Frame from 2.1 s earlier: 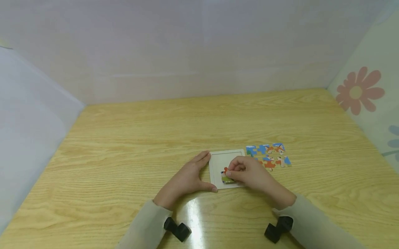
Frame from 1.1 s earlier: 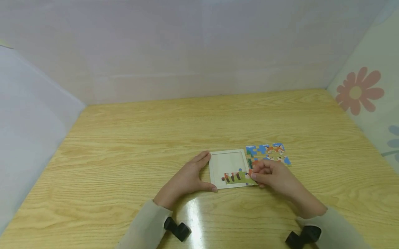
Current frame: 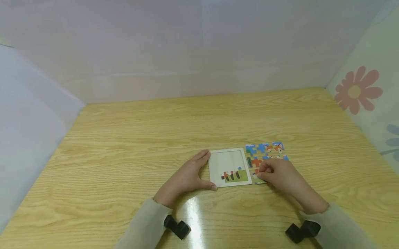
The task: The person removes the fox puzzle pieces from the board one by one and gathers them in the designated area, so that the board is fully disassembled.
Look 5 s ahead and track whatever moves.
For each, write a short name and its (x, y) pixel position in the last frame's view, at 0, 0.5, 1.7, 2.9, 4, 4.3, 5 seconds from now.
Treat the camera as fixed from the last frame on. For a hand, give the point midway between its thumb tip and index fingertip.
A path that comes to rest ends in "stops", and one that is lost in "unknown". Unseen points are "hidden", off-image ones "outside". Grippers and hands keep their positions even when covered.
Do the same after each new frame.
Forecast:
right hand: (253, 175) (253, 175) (250, 170) (224, 175) (222, 179) stops

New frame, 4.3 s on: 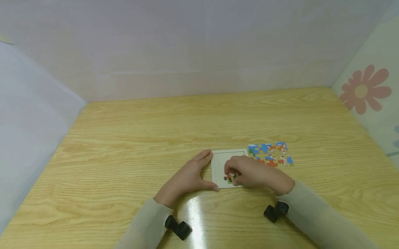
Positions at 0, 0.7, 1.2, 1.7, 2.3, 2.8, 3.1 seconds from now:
puzzle piece with dark fox legs: (231, 178) (231, 178) (231, 178) (231, 178) (231, 178) (235, 175) (241, 173)
right hand: (225, 180) (226, 180) (226, 180) (225, 180) (223, 177) (225, 170) (230, 166)

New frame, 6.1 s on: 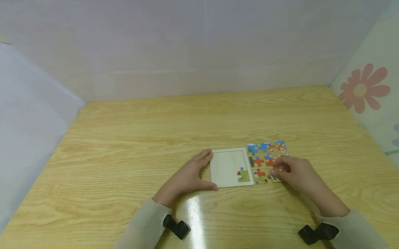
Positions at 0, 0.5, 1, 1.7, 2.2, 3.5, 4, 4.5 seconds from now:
right hand: (267, 171) (267, 173) (267, 172) (267, 166) (256, 162) (237, 174) stops

